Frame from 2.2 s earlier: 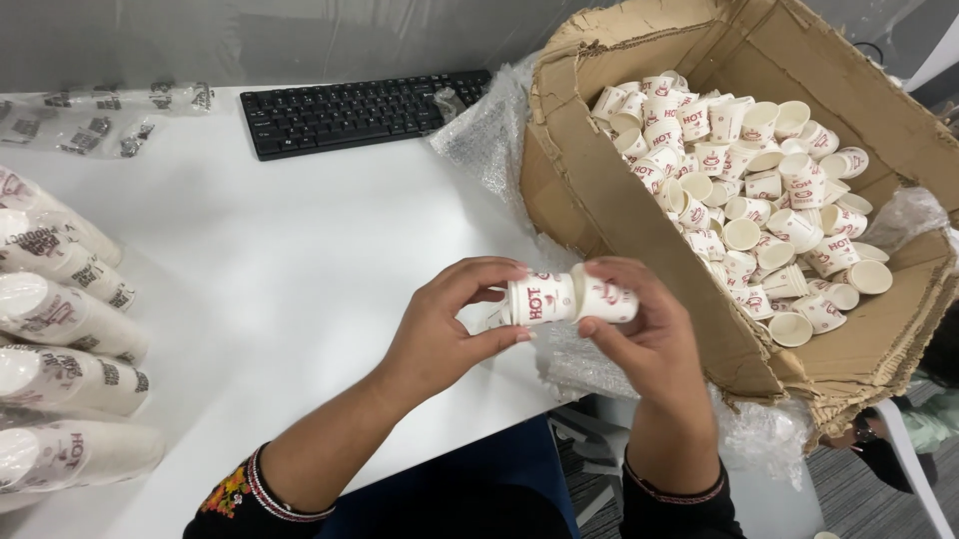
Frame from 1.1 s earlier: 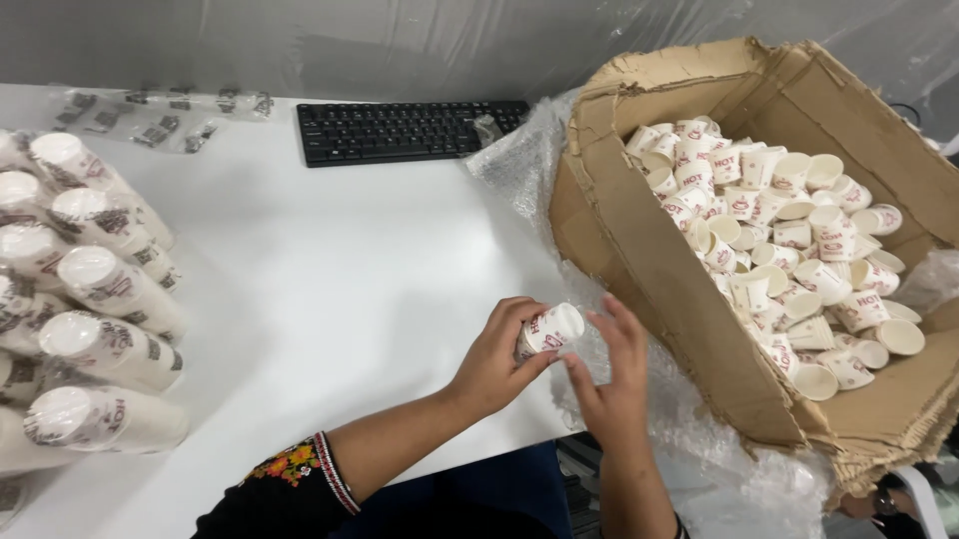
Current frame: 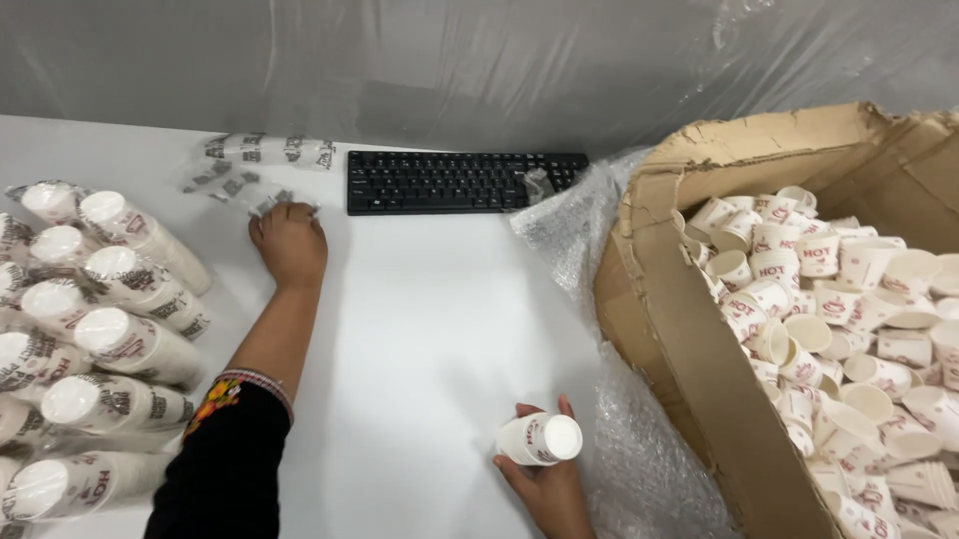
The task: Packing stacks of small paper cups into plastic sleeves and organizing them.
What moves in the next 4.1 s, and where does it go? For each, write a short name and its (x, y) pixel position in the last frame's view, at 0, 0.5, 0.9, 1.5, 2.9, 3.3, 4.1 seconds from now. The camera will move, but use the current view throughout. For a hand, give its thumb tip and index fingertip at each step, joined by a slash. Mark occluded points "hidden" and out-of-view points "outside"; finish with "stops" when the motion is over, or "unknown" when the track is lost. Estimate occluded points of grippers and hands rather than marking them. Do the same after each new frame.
stack of white paper cups: (536, 439) (535, 464) outside hidden (530, 442) (543, 442) (525, 403)
clear printed plastic sleeve: (247, 190) (420, 413) hidden outside (560, 487) (571, 489) (570, 451)
left hand: (314, 222)/(305, 211) (435, 365)/(410, 336) outside/(353, 493) (546, 427)/(554, 406) (510, 413)/(499, 396) (501, 412)/(508, 374) (496, 388)/(513, 387)
right hand: (495, 461)/(542, 398) (528, 461)/(592, 392) (619, 434)/(616, 387) (599, 439)/(604, 432) (558, 442)/(565, 418) (500, 455)/(530, 420) (533, 444)/(538, 431)

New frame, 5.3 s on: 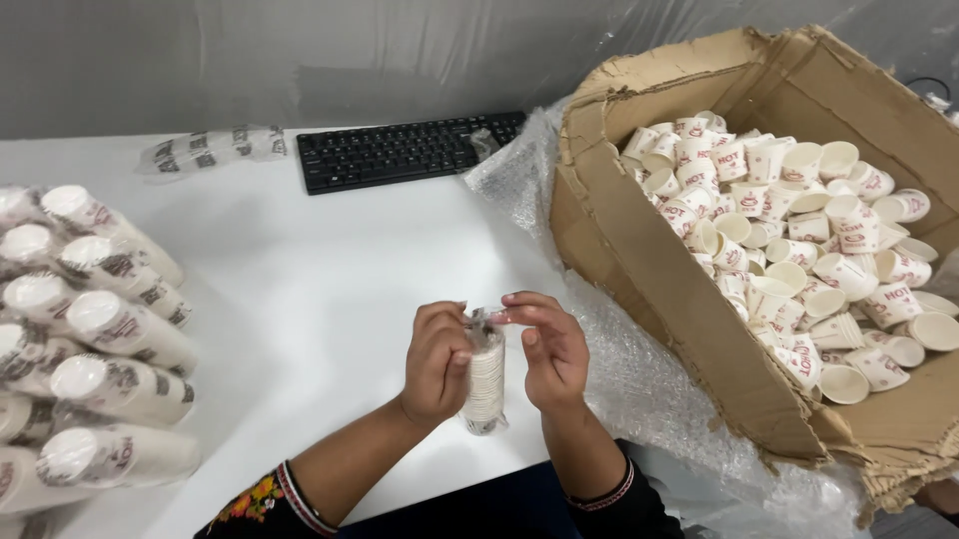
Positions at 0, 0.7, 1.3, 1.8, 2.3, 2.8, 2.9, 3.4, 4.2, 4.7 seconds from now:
stack of white paper cups: (484, 377) (457, 409) (456, 417) outside outside outside outside hidden hidden hidden
clear printed plastic sleeve: (484, 371) (455, 415) (458, 421) outside outside outside outside hidden hidden hidden
white paper cup with red print: hidden hidden hidden hidden hidden hidden hidden hidden (579, 365) (466, 345)
left hand: (476, 348)/(474, 349) (449, 315)/(455, 330) (468, 455)/(456, 425) outside outside (313, 415)/(258, 381) (403, 369)/(376, 327) (482, 347)/(482, 321) (505, 422)/(492, 359) (484, 365)/(472, 314)
right hand: (526, 333)/(523, 309) (498, 331)/(482, 313) (449, 321)/(429, 332) (457, 326)/(449, 330) (474, 322)/(466, 330) (491, 378)/(476, 380) (532, 397)/(521, 392) (835, 297)/(841, 266) (609, 378)/(604, 369) (681, 354)/(688, 309)

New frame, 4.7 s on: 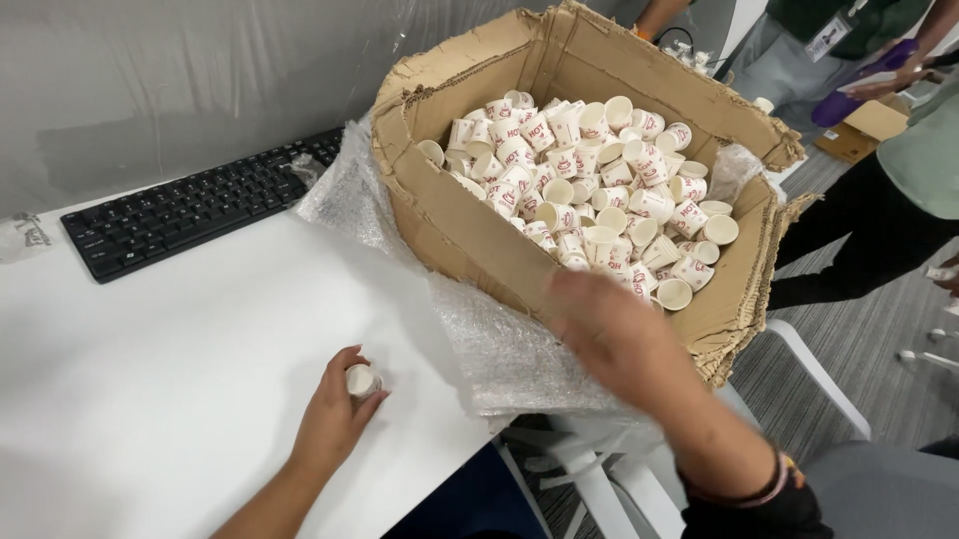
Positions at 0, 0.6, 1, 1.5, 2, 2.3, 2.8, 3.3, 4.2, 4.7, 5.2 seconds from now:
white paper cup with red print: hidden (609, 221) (514, 351) (359, 380) (373, 378) (376, 380) (378, 383) (380, 380) hidden hidden hidden
pair of white paper cups: hidden hidden hidden hidden hidden hidden (514, 151) (510, 119) (340, 380) (352, 366) (361, 340)
left hand: (388, 394)/(359, 349) (389, 408)/(371, 348) (390, 413)/(373, 349) (376, 407)/(354, 349) (386, 407)/(366, 345) (388, 406)/(371, 348) (391, 406)/(367, 346) (387, 403)/(370, 351) (363, 390)/(311, 336) (374, 405)/(326, 362) (321, 400)/(280, 342)
right hand: (551, 323)/(545, 282) (594, 240)/(621, 207) (508, 375)/(528, 313) (371, 405)/(349, 364) (392, 382)/(379, 328) (481, 147)/(486, 121) (501, 163)/(529, 124) (515, 143)/(522, 97) (358, 386)/(326, 366) (341, 325)/(329, 317) (347, 378)/(345, 329)

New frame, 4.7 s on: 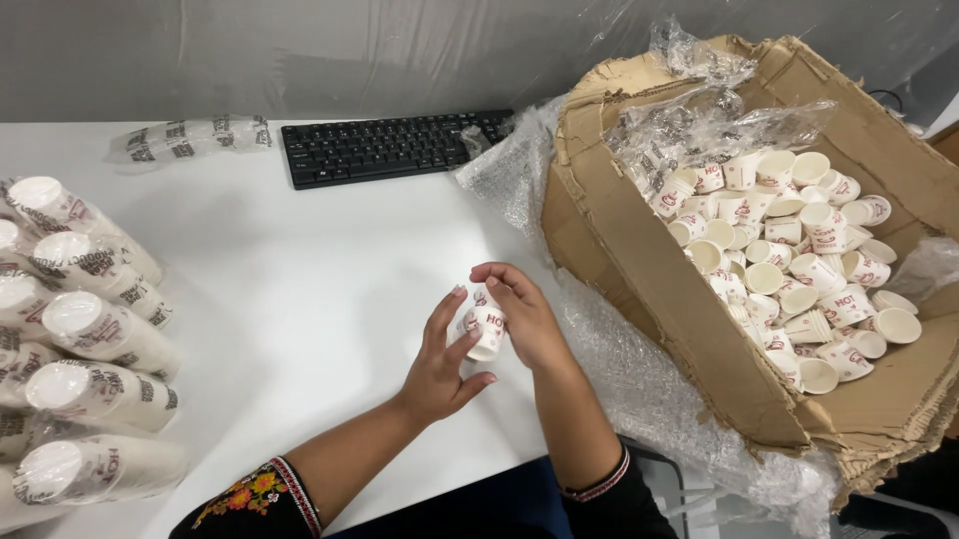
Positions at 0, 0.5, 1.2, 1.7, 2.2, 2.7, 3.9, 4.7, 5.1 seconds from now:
pair of white paper cups: (482, 328) (501, 308) (475, 323) (474, 331) (481, 333) hidden hidden hidden hidden
white paper cup with red print: hidden hidden hidden (697, 244) (761, 173) (485, 331) (481, 340) hidden hidden
white paper cup with red print: hidden hidden hidden hidden hidden hidden (807, 269) (488, 338) (478, 343)
left hand: (495, 370)/(474, 316) (457, 348)/(436, 285) (480, 353)/(471, 287) (484, 362)/(474, 292) (485, 362)/(478, 297) (481, 371)/(465, 291) (484, 374)/(471, 295) (474, 374)/(466, 296) (482, 373)/(479, 331)
right hand: (486, 288)/(475, 277) (479, 337)/(489, 293) (635, 221)/(660, 180) (711, 266)/(697, 236) (747, 196)/(737, 142) (482, 343)/(491, 302) (783, 284)/(819, 256) (481, 367)/(475, 326) (757, 334)/(784, 282)

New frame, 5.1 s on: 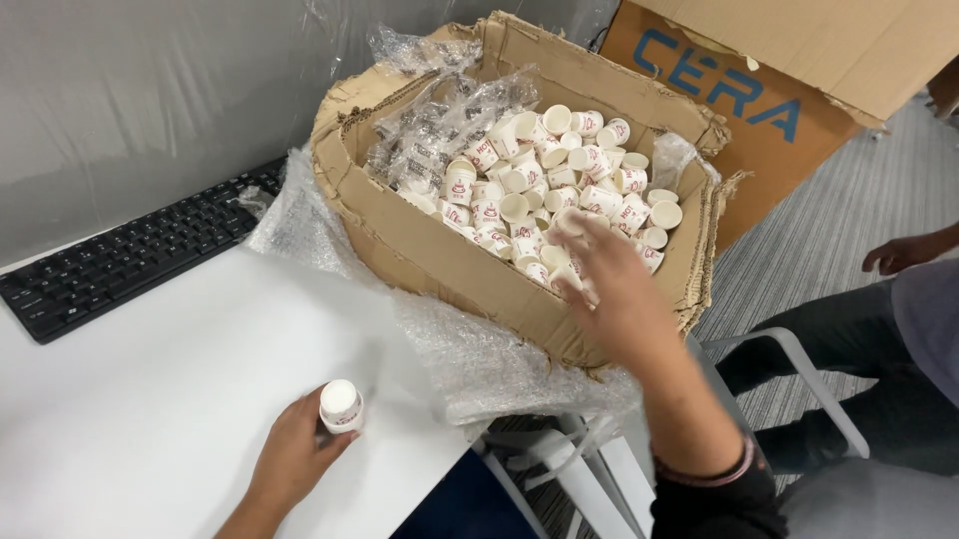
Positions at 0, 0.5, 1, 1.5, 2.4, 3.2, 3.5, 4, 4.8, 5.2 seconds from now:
pair of white paper cups: hidden (602, 285) (512, 314) (342, 404) (343, 396) (343, 390) (344, 392) hidden hidden hidden
white paper cup with red print: hidden hidden hidden hidden hidden (581, 284) (605, 260) (341, 383) stops
left hand: (356, 432)/(337, 391) (355, 432)/(336, 392) (364, 429)/(321, 364) (353, 433)/(340, 385) stops
right hand: (552, 288)/(549, 237) (604, 310)/(598, 275) (499, 357)/(526, 300) (353, 450)/(330, 402) (403, 405)/(397, 335) (573, 295)/(565, 286) (597, 267)/(596, 240) (351, 398)/(344, 353) (467, 150)/(470, 144) (464, 152)/(463, 145)

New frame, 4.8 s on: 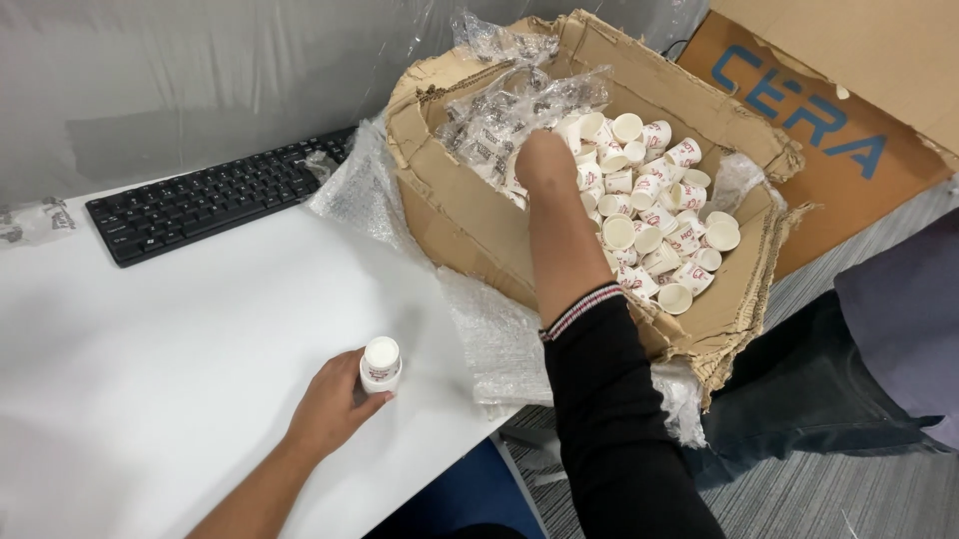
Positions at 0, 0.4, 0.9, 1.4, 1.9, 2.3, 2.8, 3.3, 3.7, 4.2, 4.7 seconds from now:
white paper cup with red print: hidden hidden (445, 280) (377, 363) (379, 360) (380, 357) (382, 353) hidden hidden hidden hidden
white paper cup with red print: hidden hidden hidden hidden hidden (601, 240) (610, 239) (382, 355) (388, 356) (391, 354) (400, 355)
white paper cup with red print: hidden hidden hidden hidden hidden hidden hidden hidden hidden (614, 248) (650, 212)
left hand: (391, 394)/(374, 357) (390, 395)/(373, 357) (390, 397)/(375, 353) (387, 395)/(373, 339) (427, 373)/(419, 327) (416, 365)/(408, 337) (404, 360)/(380, 316) (403, 371)/(361, 316) (416, 382)/(371, 317) (417, 378)/(377, 322) (385, 372)/(359, 321)
right hand: (530, 154)/(533, 149) (528, 155)/(527, 148) (432, 306)/(450, 254) (390, 383)/(364, 335) (620, 255)/(626, 216) (605, 261)/(601, 240) (598, 264)/(614, 249) (393, 369)/(379, 331) (520, 321)/(523, 253) (602, 253)/(619, 237) (663, 207)/(664, 186)

